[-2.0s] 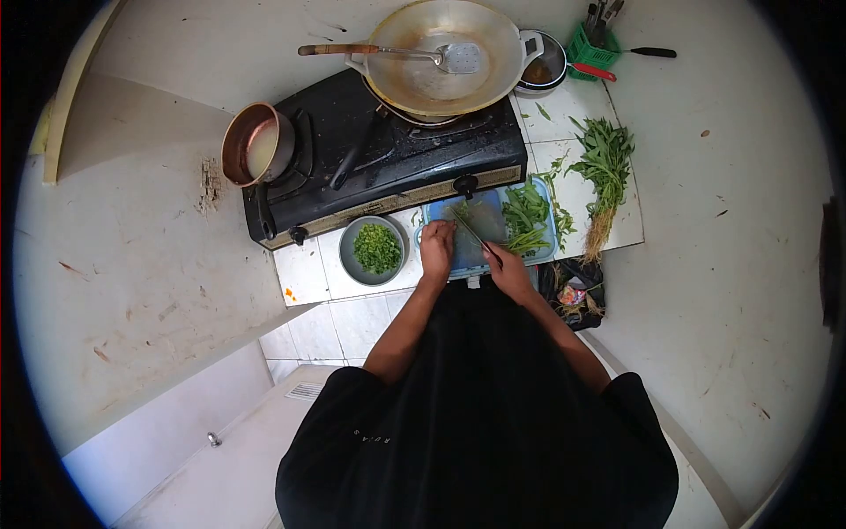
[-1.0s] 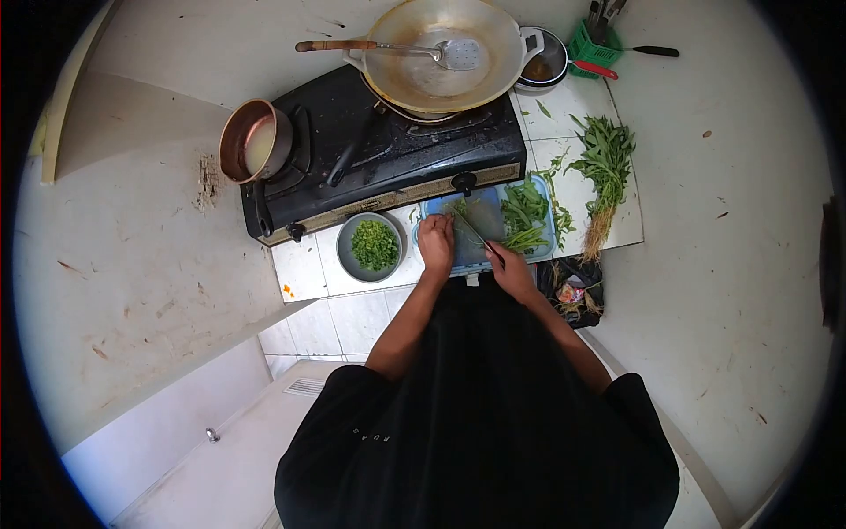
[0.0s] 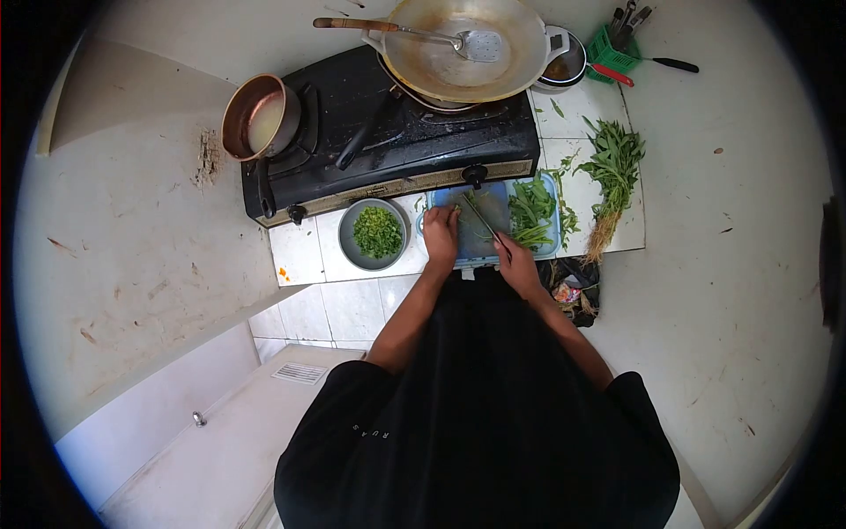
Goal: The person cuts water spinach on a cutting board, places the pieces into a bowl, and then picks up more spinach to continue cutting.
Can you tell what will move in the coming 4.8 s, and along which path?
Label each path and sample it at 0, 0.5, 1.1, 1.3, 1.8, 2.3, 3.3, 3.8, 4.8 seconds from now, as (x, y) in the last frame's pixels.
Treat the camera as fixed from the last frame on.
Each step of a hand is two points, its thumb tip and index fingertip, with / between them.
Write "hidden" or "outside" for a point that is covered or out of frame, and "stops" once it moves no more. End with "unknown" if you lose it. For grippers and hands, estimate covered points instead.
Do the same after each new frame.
right hand: (497, 241)/(496, 230) (492, 246)/(490, 234) (490, 243)/(489, 232) (491, 245)/(489, 234) (492, 243)/(491, 232) (491, 250)/(489, 239) (487, 244)/(489, 231) (488, 255)/(488, 245) (486, 253)/(485, 241)

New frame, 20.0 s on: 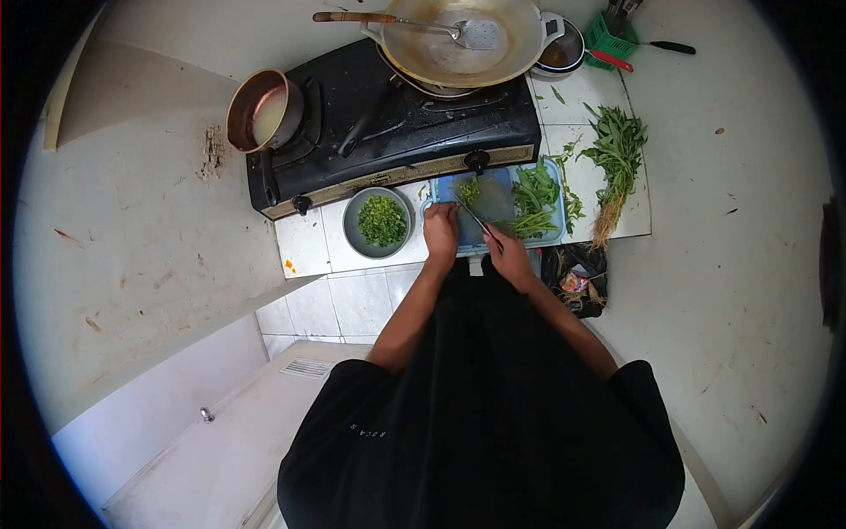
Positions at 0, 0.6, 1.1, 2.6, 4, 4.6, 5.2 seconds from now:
kitchen knife with black handle: (480, 221) (473, 217) (476, 222) (473, 224) (473, 225) (503, 211) (545, 204)
small bunch of water spinach stems: (457, 205) (457, 206) (455, 207) (453, 208) (453, 209) (484, 219) (509, 216)
left hand: (453, 206)/(453, 202) (452, 207)/(453, 204) (452, 206)/(451, 205) (448, 208)/(447, 206) (449, 208)/(447, 207) (481, 215)/(479, 211) (508, 216)/(506, 210)
right hand: (487, 233)/(487, 220) (480, 228)/(480, 214) (484, 238)/(482, 225) (484, 239)/(482, 227) (484, 240)/(484, 228) (513, 231)/(511, 220) (554, 226)/(553, 214)

